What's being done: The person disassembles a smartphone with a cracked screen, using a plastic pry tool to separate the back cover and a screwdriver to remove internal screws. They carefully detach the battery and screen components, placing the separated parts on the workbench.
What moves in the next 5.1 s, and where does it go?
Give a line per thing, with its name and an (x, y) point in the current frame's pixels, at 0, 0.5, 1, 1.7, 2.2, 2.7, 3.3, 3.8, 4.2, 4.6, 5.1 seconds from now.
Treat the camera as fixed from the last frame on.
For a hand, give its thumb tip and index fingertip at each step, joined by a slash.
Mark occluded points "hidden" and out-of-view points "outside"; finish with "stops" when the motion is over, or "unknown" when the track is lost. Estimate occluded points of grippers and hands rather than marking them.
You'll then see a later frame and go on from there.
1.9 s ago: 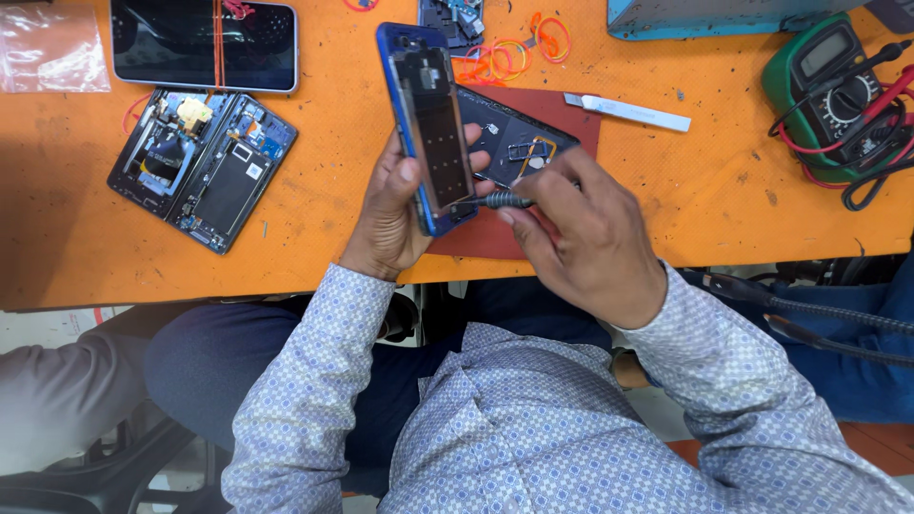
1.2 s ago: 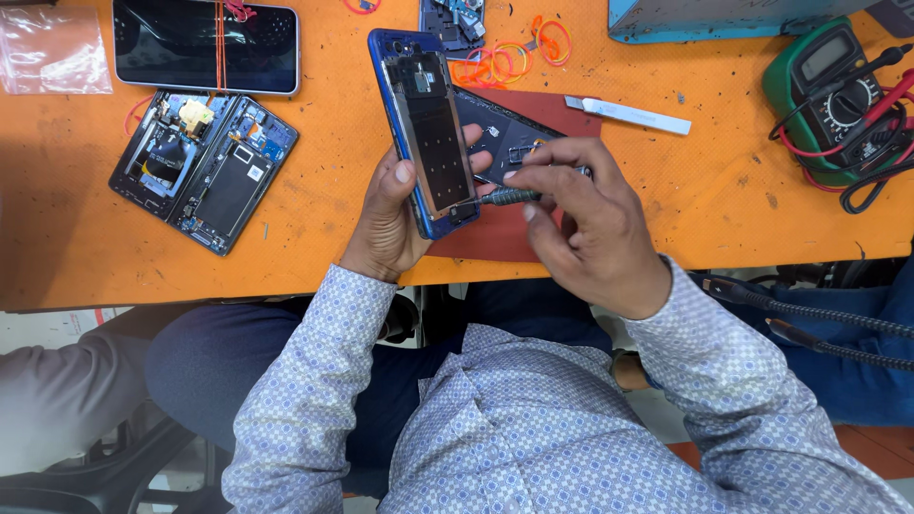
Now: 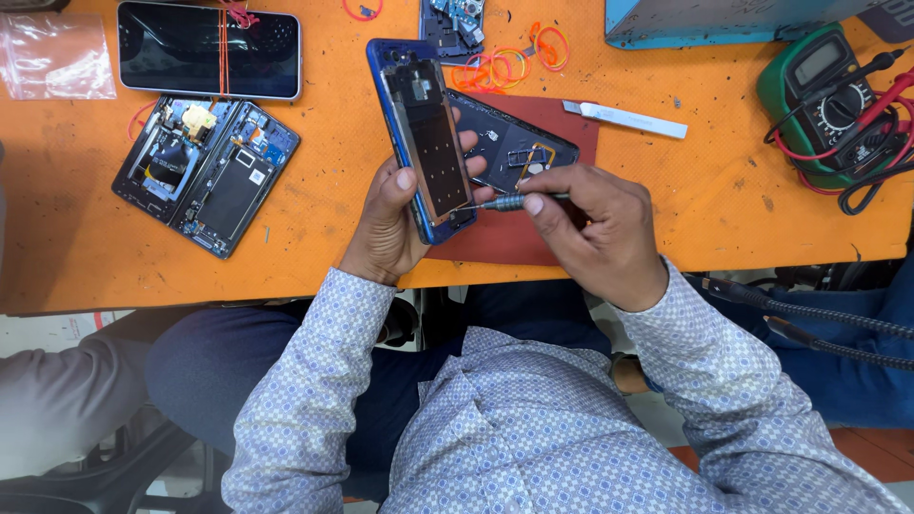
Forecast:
smartphone body with black battery: (423, 143) (425, 142) (421, 150) (433, 146) (446, 159) (434, 164) (433, 168) (443, 170) (437, 163) (467, 172) (472, 176)
blue phone midframe: (423, 140) (425, 140) (421, 147) (434, 143) (448, 145) (437, 148) (441, 152) (453, 156) (440, 152) (487, 163) (494, 166)
precision screwdriver: (516, 201) (519, 199) (561, 172) (625, 100) (651, 55) stops
left hand: (413, 168)/(450, 113) (413, 168)/(450, 113) (402, 178)/(455, 116) (424, 174)/(454, 118) (470, 193)/(455, 115) (438, 175)/(453, 117) (449, 196)/(453, 110) (474, 222)/(465, 119) (482, 223)/(432, 102) (491, 218)/(446, 112) (488, 216)/(442, 113)
right hand: (533, 206)/(527, 180) (529, 208)/(536, 195) (549, 174)/(567, 162) (613, 138)/(623, 111) (503, 242)/(480, 171) (492, 239)/(471, 178) (500, 248)/(493, 157) (473, 246)/(471, 135) (475, 235)/(458, 143) (531, 200)/(483, 114) (547, 223)/(481, 122)

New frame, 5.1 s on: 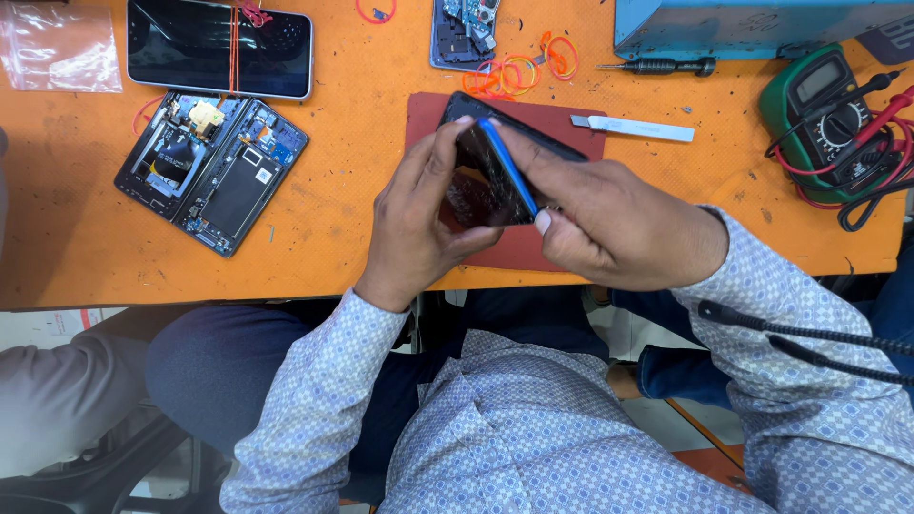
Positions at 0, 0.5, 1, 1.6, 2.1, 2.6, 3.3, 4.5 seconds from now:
smartphone body with black battery: (486, 177) (482, 184) (486, 175) (489, 175) (429, 170) (439, 170) (434, 179) (456, 186)
blue phone midframe: (508, 168) (501, 177) (503, 158) (507, 148) (440, 151) (502, 131) (528, 142) (573, 94)
left hand: (497, 218)/(459, 115) (487, 221)/(442, 126) (495, 216)/(435, 119) (498, 211)/(447, 115) (463, 195)/(448, 110) (431, 164)/(469, 149) (437, 177)/(456, 123) (376, 149)/(495, 139)
right hand: (560, 225)/(500, 124) (555, 239)/(500, 137) (550, 214)/(487, 114) (553, 190)/(471, 100) (467, 242)/(461, 136) (540, 176)/(518, 148) (576, 156)/(553, 135) (625, 87)/(612, 62)

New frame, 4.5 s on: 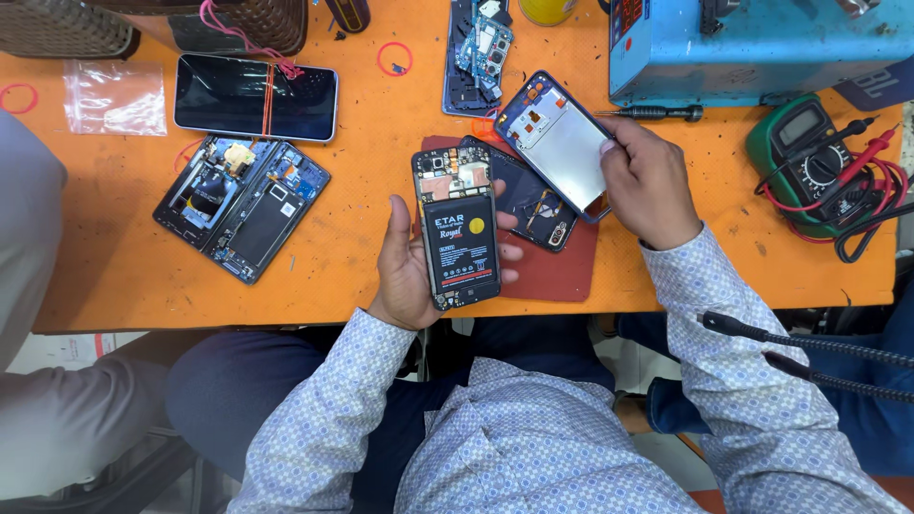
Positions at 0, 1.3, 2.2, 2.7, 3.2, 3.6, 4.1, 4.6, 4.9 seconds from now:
smartphone body with black battery: (457, 228) (465, 242) (464, 240) (481, 279) (517, 270) (529, 251) (530, 255) (532, 254) (534, 248)
left hand: (386, 196)/(492, 186) (415, 209)/(495, 216) (411, 207)/(494, 200) (409, 217)/(496, 216) (53, 258)/outside (8, 174)/outside outside outside outside/(8, 110)
right hand: (608, 141)/(595, 119) (492, 217)/(498, 207) (497, 251)/(463, 200) (503, 283)/(490, 221) (512, 283)/(538, 215) (514, 269)/(560, 203) (511, 271)/(565, 207) (516, 267)/(567, 205) (520, 263)/(569, 200)

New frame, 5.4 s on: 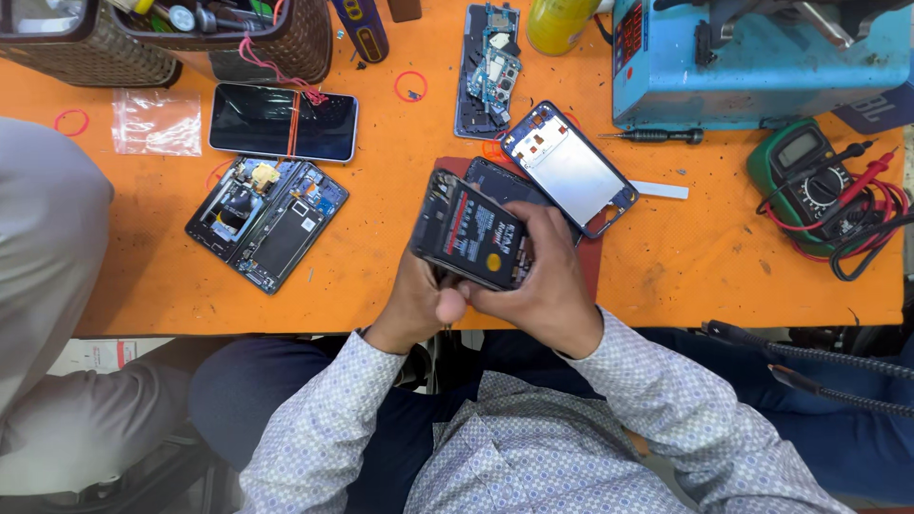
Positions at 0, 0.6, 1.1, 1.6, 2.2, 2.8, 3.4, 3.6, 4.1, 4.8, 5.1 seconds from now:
smartphone body with black battery: (478, 233) (444, 260) (391, 251) (426, 270) (443, 275) (447, 276) (448, 278) (448, 274) (458, 272) (468, 280) (467, 284)
long metal tweezers: (332, 230) (470, 352) (496, 324) (553, 297) (581, 270) (585, 279) (561, 264) (570, 320) (596, 271) (621, 251) (621, 253)
left hand: (445, 303)/(467, 199) (351, 229)/(453, 209) (275, 231)/(404, 210) (329, 220)/(462, 222) (367, 220)/(483, 235) (365, 219)/(485, 235) (367, 221)/(486, 236) (365, 219)/(482, 231) (386, 216)/(486, 227) (403, 220)/(502, 234) (405, 225)/(503, 237)
right hand: (462, 289)/(506, 210) (484, 342)/(469, 307) (504, 345)/(488, 315) (551, 312)/(530, 292) (564, 270)/(551, 259) (565, 278)/(556, 267) (568, 278)/(554, 243) (564, 284)/(542, 273) (553, 278)/(535, 272) (564, 258)/(558, 245) (559, 255)/(555, 242)

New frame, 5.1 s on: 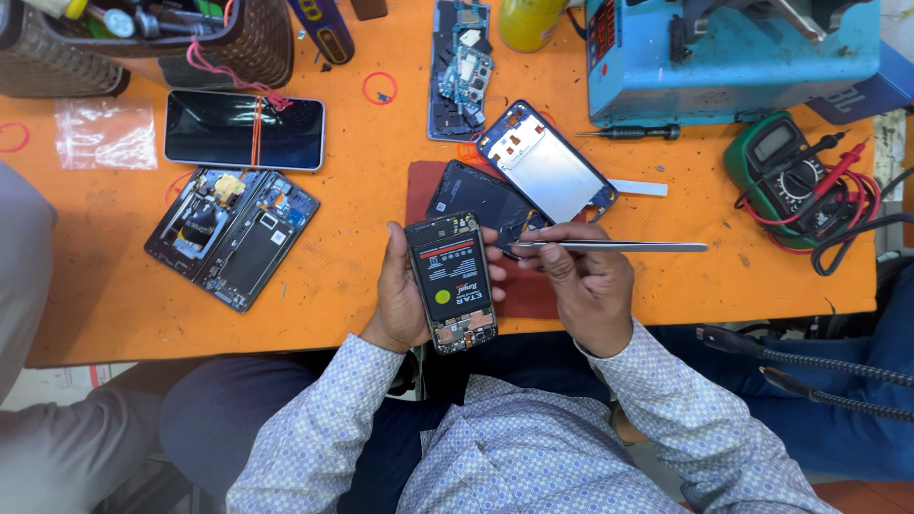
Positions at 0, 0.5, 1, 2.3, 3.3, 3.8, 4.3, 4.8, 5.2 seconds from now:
smartphone body with black battery: (451, 283) (452, 283) (452, 284) (462, 295) (463, 299) (464, 302) (465, 303) (462, 287) (457, 272)
long metal tweezers: (608, 246) (578, 248) (580, 247) (566, 177) (546, 168) (532, 171) (528, 176) (568, 165) (597, 209)
left hand: (383, 223)/(487, 232) (387, 227)/(485, 236) (389, 229)/(488, 241) (400, 245)/(496, 251) (408, 239)/(503, 256) (411, 242)/(506, 261) (410, 243)/(504, 265) (452, 294)/(505, 254) (484, 280)/(423, 248)
right hand: (545, 250)/(540, 237) (514, 248)/(516, 232) (514, 246)/(518, 231) (510, 227)/(512, 223) (514, 203)/(514, 210) (513, 198)/(511, 206) (516, 199)/(511, 209) (525, 213)/(522, 214) (516, 244)/(518, 233)

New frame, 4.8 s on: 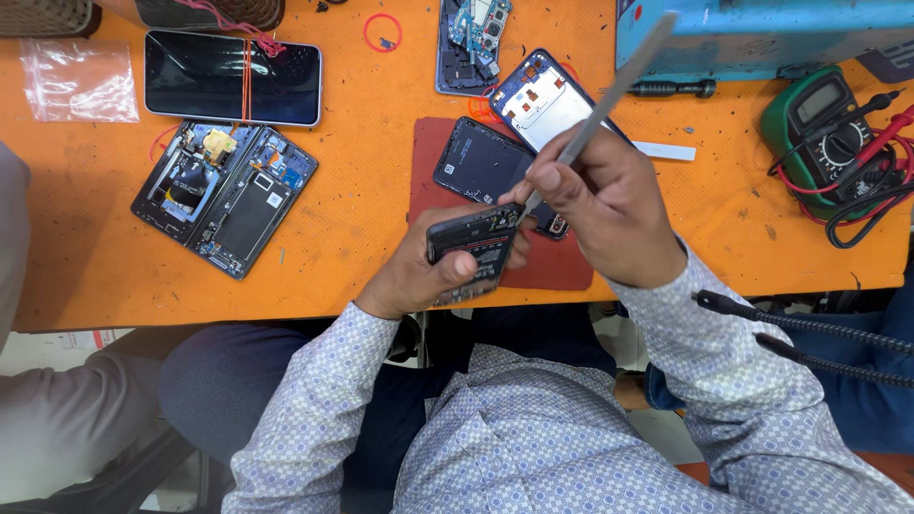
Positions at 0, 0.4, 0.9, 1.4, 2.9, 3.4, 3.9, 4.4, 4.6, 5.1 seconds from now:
smartphone body with black battery: (471, 254) (468, 238) (452, 235) (446, 236) (445, 224) stops
long metal tweezers: (594, 120) (628, 169) (591, 149) (593, 157) (626, 127) (613, 177) (590, 237) (568, 268) (584, 192) (574, 213)
left hand: (462, 262)/(516, 220) (495, 247)/(430, 212) (503, 231)/(477, 238) (500, 234)/(477, 243) (500, 252)/(468, 230) (495, 257)/(454, 208) (488, 251)/(445, 201) (484, 247)/(452, 200) (488, 250)/(452, 204) (478, 231)/(456, 204)
right hand: (544, 173)/(539, 176) (536, 208)/(536, 196) (511, 205)/(513, 199) (510, 214)/(514, 205) (591, 178)/(610, 117) (588, 184)/(560, 172) (533, 239)/(539, 216) (499, 242)/(519, 223) (521, 207)/(527, 195) (501, 215)/(512, 199)

